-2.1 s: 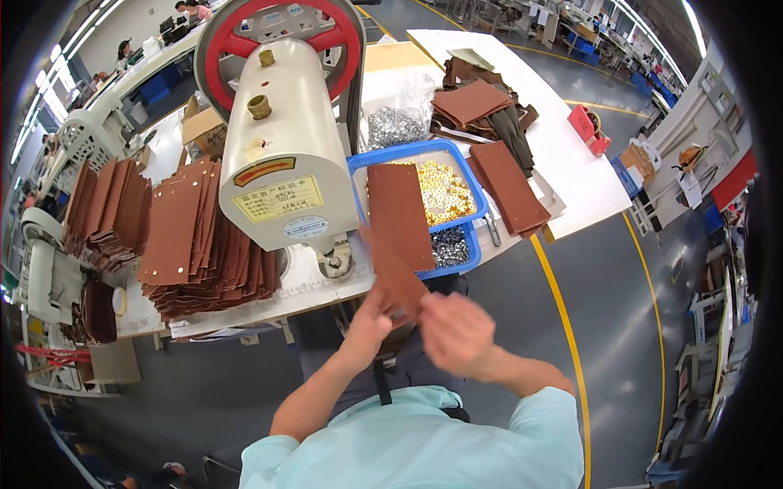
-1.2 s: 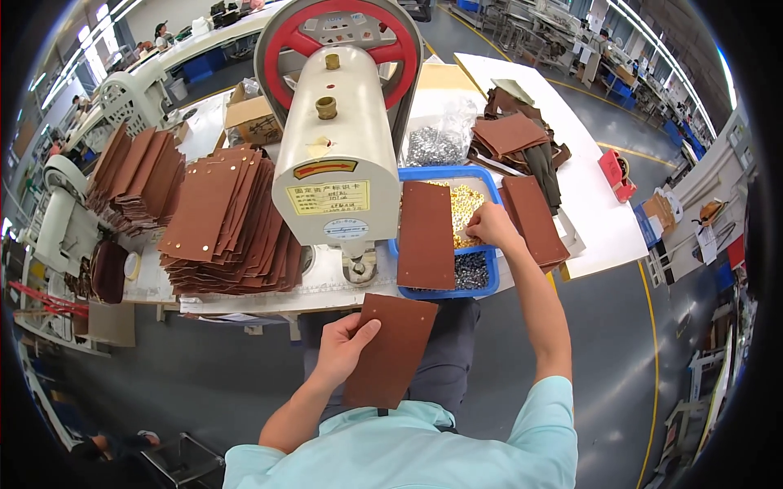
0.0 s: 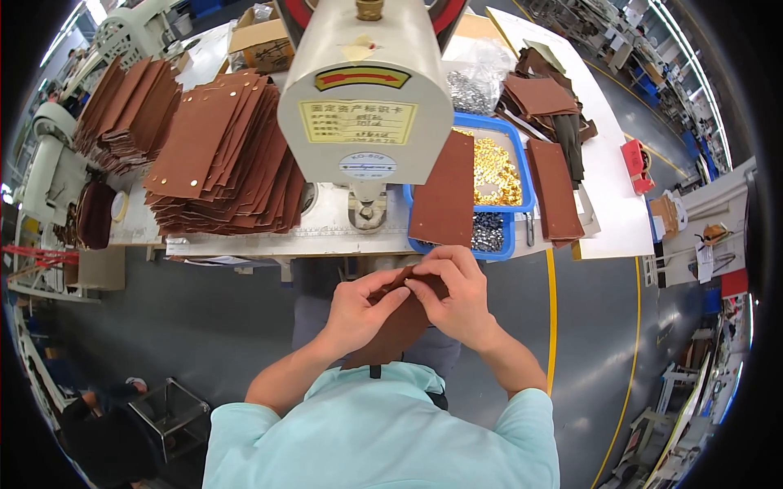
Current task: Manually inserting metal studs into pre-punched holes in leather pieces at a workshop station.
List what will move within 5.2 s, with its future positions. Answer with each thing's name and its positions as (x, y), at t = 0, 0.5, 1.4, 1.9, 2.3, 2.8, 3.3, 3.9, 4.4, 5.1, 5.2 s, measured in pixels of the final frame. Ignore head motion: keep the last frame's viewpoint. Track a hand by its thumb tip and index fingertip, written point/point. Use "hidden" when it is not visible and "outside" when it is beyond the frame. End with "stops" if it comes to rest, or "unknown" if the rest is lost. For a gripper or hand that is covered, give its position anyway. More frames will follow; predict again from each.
brown leather piece with punched holes: (398, 324) (424, 314) (419, 322) (419, 328) (423, 320) (398, 309) (400, 307) (403, 302) (397, 311) stops
left hand: (402, 290)/(409, 269) (413, 309)/(416, 296) (406, 330)/(410, 328) (407, 325)/(409, 321) (407, 321)/(408, 314) (407, 322)/(410, 299) (400, 314)/(401, 290) (401, 314)/(404, 279) (388, 303)/(390, 284) (360, 280)/(357, 266) (364, 281)/(358, 266)
right hand: (415, 280)/(420, 273) (481, 240)/(481, 229) (445, 305)/(443, 298) (423, 318)/(418, 310) (420, 333)/(418, 308) (416, 312)/(414, 302) (410, 302)/(416, 305) (408, 304)/(406, 292) (485, 189)/(483, 182) (514, 165)/(515, 165) (504, 187)/(503, 186)

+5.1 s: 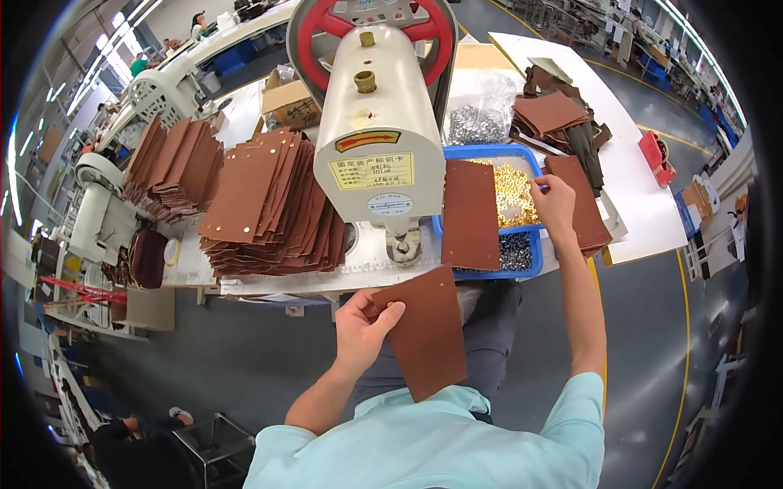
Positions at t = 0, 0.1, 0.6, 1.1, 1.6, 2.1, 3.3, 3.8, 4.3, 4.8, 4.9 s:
brown leather piece with punched holes: (427, 333) (429, 331) (445, 334) (447, 332) (461, 325) (459, 332) (447, 337) (436, 340) (436, 338) (432, 343) (431, 346)
left hand: (398, 307)/(395, 295) (401, 307)/(396, 295) (425, 338)/(432, 308) (442, 331)/(447, 312) (443, 337)/(446, 327) (436, 347)/(434, 342) (434, 341)/(437, 335) (444, 347)/(441, 328) (439, 350)/(440, 325) (428, 347)/(433, 335) (425, 349)/(429, 336)
right hand: (533, 185)/(534, 185) (523, 208)/(523, 208) (458, 314)/(460, 308) (451, 328)/(454, 317) (506, 259)/(504, 252) (516, 249)/(517, 244) (455, 345)/(450, 333) (450, 337)/(446, 330) (438, 339)/(436, 330) (438, 348)/(436, 338) (439, 350)/(437, 338)

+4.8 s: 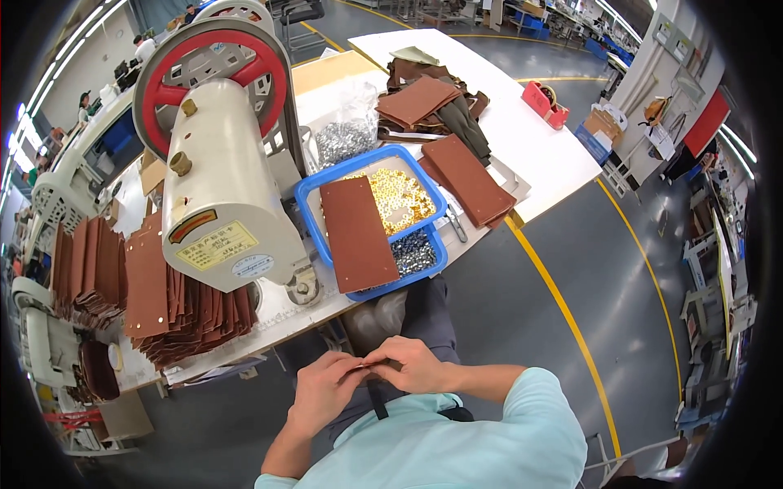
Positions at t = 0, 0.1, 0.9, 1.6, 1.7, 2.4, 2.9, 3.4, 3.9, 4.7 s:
brown leather piece with punched holes: (365, 368) (363, 371) (410, 329) (387, 349) (389, 350) (373, 348) (370, 364) (374, 355) (377, 361) (385, 368)
left hand: (362, 373)/(361, 360) (359, 376)/(357, 363) (377, 390)/(373, 382) (370, 354)/(370, 340) (369, 355)/(369, 342) (346, 339)/(350, 332) (358, 345)/(360, 329) (371, 360)/(367, 345) (375, 361)/(372, 346) (369, 377)/(364, 378)
right hand: (373, 370)/(366, 362) (374, 372)/(367, 362) (429, 294)/(425, 282) (402, 204)/(401, 192) (399, 205)/(397, 193) (398, 222)/(396, 214) (371, 337)/(367, 331) (377, 349)/(374, 324) (383, 352)/(383, 341) (424, 240)/(423, 236)

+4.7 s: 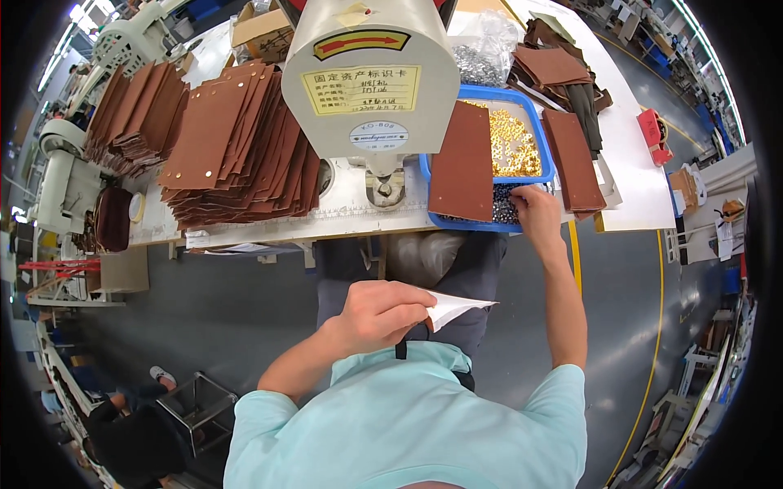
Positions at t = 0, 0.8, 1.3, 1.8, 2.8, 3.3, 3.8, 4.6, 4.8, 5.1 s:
brown leather piece with punched holes: (448, 308) (442, 311) (449, 303) (436, 290) (409, 279) (416, 279) (417, 290) (416, 291) (426, 285) (419, 283)
left hand: (424, 311)/(425, 310) (427, 309)/(430, 305) (433, 305)/(438, 296) (436, 304)/(439, 280) (388, 283)/(410, 252) (401, 265)/(403, 247) (417, 273)/(423, 256) (409, 274)/(415, 264) (411, 295)/(420, 286) (406, 307)/(412, 303)
right hand: (515, 197)/(516, 193) (444, 301)/(439, 289) (445, 308)/(446, 289) (444, 287)/(458, 289) (513, 147)/(515, 145) (520, 150)/(522, 147) (430, 271)/(434, 264) (504, 200)/(502, 193) (504, 199)/(504, 194) (473, 266)/(469, 259)

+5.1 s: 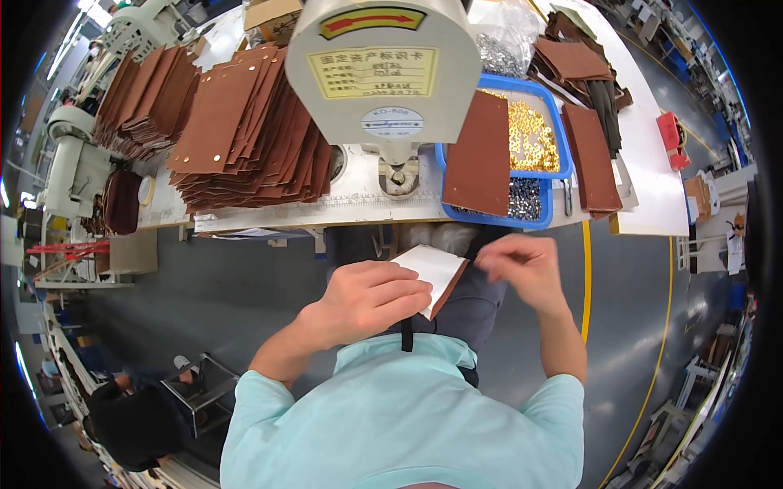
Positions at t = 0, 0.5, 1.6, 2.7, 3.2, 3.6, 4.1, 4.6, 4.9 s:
brown leather piece with punched holes: (431, 276) (424, 298) (435, 284) (434, 261) (201, 116) (218, 113) stops
brown leather piece with punched holes: (477, 155) (477, 155) (477, 155) (477, 155) (477, 155) (485, 161) (444, 255) (425, 276) (418, 270)
left hand: (416, 299)/(422, 297) (419, 310)/(420, 311) (429, 290)/(436, 277) (417, 273)/(421, 243) (156, 84)/(161, 73) (287, 182)/(282, 185) (440, 224)/(446, 216) (411, 244)/(418, 240) (400, 234)/(411, 233)
right hand: (487, 261)/(483, 254) (439, 310)/(436, 310) (437, 296)/(440, 281) (478, 240)/(468, 222) (513, 193)/(518, 195) (508, 194)/(524, 162) (487, 300)/(483, 282) (499, 137)/(505, 127) (502, 135)/(504, 133)

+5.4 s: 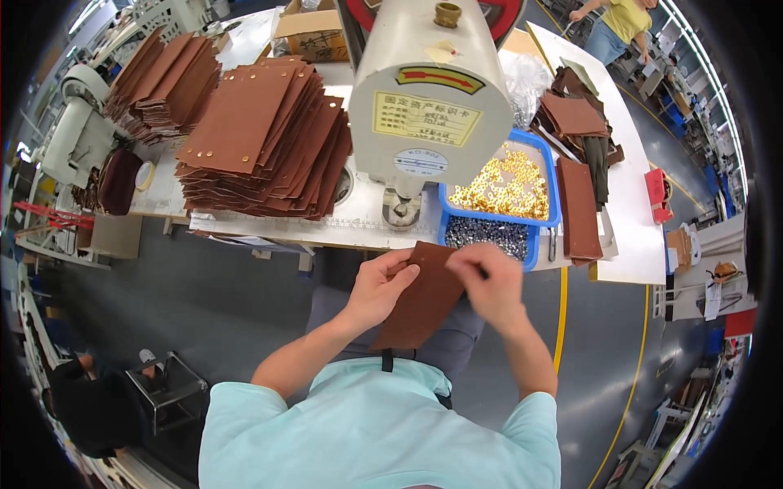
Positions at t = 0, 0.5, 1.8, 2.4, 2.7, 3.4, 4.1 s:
brown leather piece with punched holes: (422, 297) (427, 308) (438, 305) (419, 298) (414, 299) (441, 329) (437, 292)
left hand: (415, 268)/(424, 253) (426, 293)/(434, 271) (423, 310)/(428, 306) (428, 331)/(427, 329) (425, 331)/(428, 329) (422, 328)/(428, 322) (420, 308)/(440, 275)
right hand: (458, 258)/(461, 253) (439, 288)/(444, 282) (496, 237)/(497, 234) (445, 323)/(439, 318) (441, 327)/(437, 323) (432, 339)/(436, 322) (475, 259)/(479, 246)

